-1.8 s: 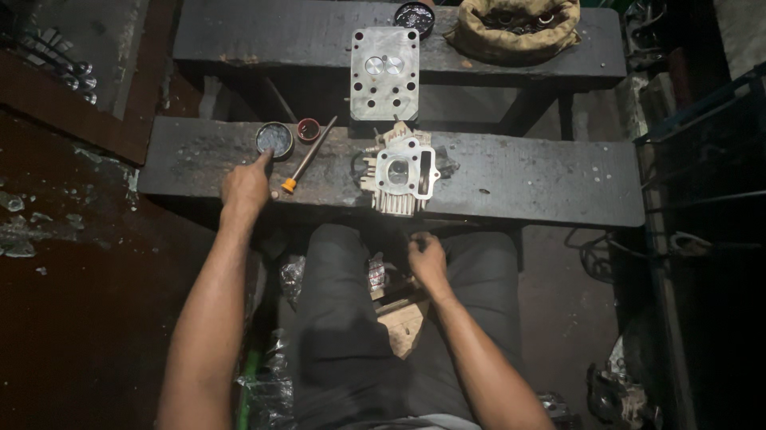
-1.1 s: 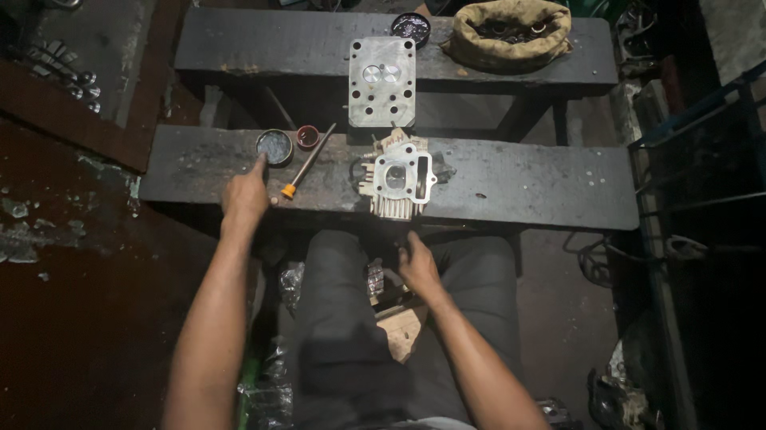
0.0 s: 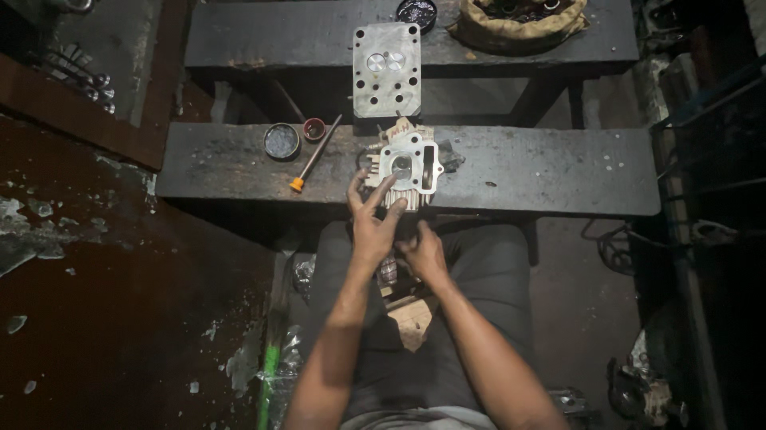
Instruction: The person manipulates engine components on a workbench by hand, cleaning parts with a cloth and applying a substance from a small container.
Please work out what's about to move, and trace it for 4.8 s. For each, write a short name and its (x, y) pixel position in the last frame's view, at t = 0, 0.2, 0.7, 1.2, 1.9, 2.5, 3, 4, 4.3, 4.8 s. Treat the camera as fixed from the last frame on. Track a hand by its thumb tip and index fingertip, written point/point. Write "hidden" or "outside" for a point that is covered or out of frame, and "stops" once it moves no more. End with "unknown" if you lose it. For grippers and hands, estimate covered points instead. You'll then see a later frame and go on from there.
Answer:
left hand: (406, 205)/(393, 179) (406, 205)/(393, 180) (406, 209)/(401, 179) (405, 206)/(391, 176) (408, 202)/(383, 164) (504, 177)/(466, 136) (507, 198)/(455, 156) (412, 235)/(402, 239) stops
right hand: (403, 246)/(414, 238) (403, 242)/(409, 237) (403, 246)/(403, 241) (399, 250)/(408, 242) (404, 250)/(412, 237) (399, 256)/(404, 243) (401, 257)/(406, 243) (407, 251)/(413, 238) (400, 267)/(407, 252) (404, 260)/(408, 247)

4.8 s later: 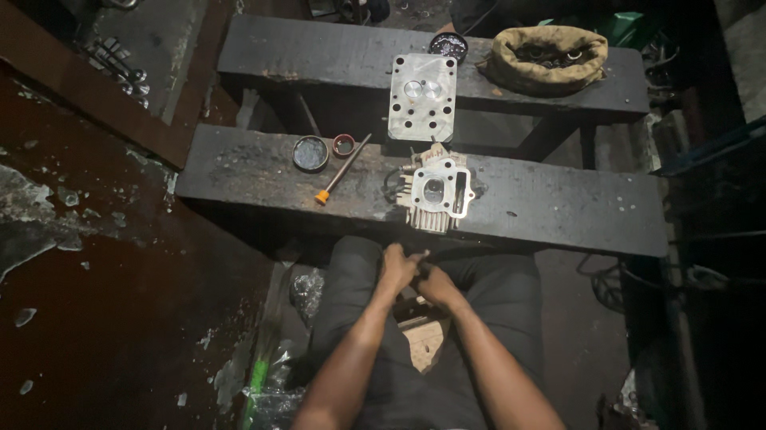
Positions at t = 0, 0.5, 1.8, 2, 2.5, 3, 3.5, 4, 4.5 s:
left hand: (424, 254)/(410, 260) (425, 255)/(414, 263) (422, 254)/(407, 243) (421, 249)/(415, 244) (421, 252)/(416, 248) (421, 253)/(415, 257) stops
right hand: (414, 280)/(416, 267) (414, 281)/(415, 269) (426, 270)/(423, 260) (419, 270)/(418, 259) (421, 266)/(427, 251) (412, 281)/(416, 264) (422, 290)/(418, 272) (416, 275)/(424, 260) (418, 269)/(435, 242)

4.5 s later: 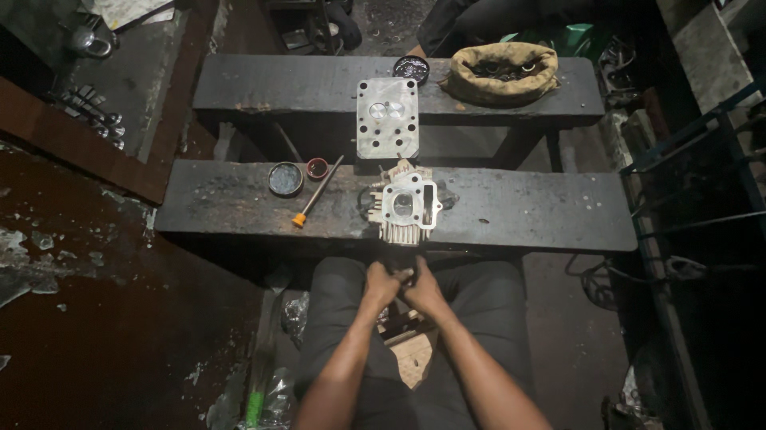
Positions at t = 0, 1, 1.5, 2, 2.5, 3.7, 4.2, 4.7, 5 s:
left hand: (406, 273)/(399, 269) (377, 267)/(372, 258) (378, 264)/(371, 255) (378, 265)/(371, 257) (378, 263)/(372, 256) (396, 268)/(396, 258) (401, 271)/(395, 266) stops
right hand: (401, 284)/(416, 256) (399, 284)/(407, 272) (403, 281)/(404, 270) (398, 283)/(401, 272) (398, 276)/(404, 267) (400, 280)/(410, 260) (399, 283)/(405, 273) (404, 280)/(402, 262) (403, 280)/(403, 265)

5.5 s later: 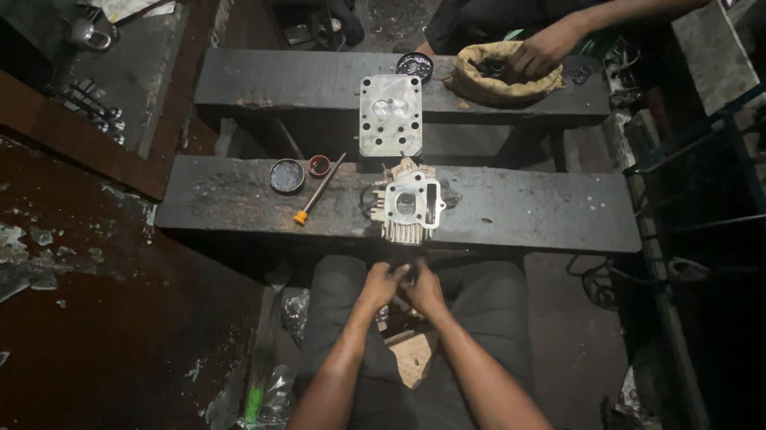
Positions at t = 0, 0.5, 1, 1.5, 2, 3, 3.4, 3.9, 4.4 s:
thin black rubber tube: (405, 274) (407, 275) (404, 279) (404, 280) (405, 282) (394, 286) (395, 289) (389, 293) (386, 294)
left hand: (407, 268)/(403, 273) (407, 268)/(396, 274) (410, 272)/(402, 274) (408, 271)/(401, 274) (411, 272)/(403, 276) (387, 270)/(406, 277) (383, 276)/(405, 283) stops
right hand: (402, 283)/(411, 263) (402, 287)/(407, 273) (404, 288)/(410, 273) (402, 291)/(407, 274) (401, 291)/(406, 279) (408, 274)/(402, 271) (411, 271)/(407, 268) (399, 287)/(397, 283) (392, 292)/(390, 289)

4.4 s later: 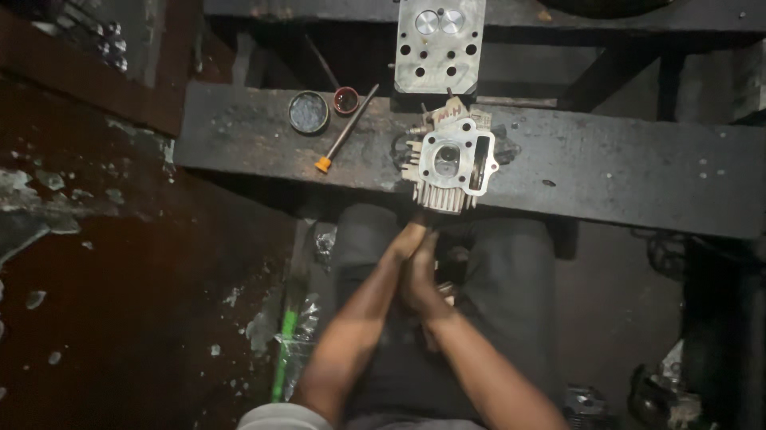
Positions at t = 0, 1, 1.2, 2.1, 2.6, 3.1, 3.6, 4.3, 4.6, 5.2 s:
thin black rubber tube: (425, 232) (441, 230) (427, 231) (426, 233) (428, 231) (431, 230) (441, 228) (426, 230) (448, 232) (426, 231)
left hand: (429, 216)/(441, 212) (429, 228)/(443, 234) (431, 210)/(443, 218) (432, 214)/(441, 216) (433, 213)/(439, 212) unknown
right hand: (431, 230)/(430, 225) (459, 206)/(456, 202) (431, 232)/(429, 228) (429, 238)/(427, 234) (429, 232)/(426, 228) (440, 224)/(436, 221) (455, 211)/(451, 208) (429, 234)/(425, 231) (460, 209)/(455, 206) (424, 238)/(419, 236)

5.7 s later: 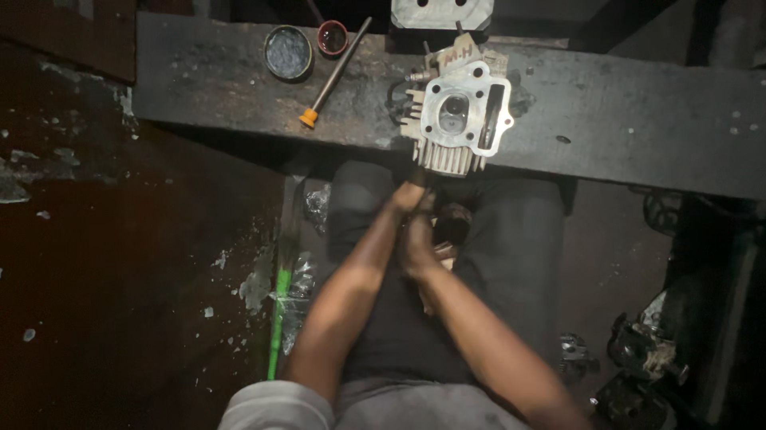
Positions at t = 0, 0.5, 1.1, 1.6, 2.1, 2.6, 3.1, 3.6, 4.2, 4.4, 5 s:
thin black rubber tube: (426, 195) (429, 197) (454, 188) (456, 198) (445, 195) (445, 191) (456, 193) hidden hidden hidden (437, 195)
right hand: (431, 189)/(425, 187) (433, 190)/(427, 187) (468, 170)/(459, 167) (470, 196)/(463, 191) (443, 200)/(446, 180) (445, 202)/(449, 186) (444, 196)/(448, 193) (429, 207)/(432, 189) (429, 208)/(433, 193) (430, 207)/(434, 183) (437, 199)/(454, 177)

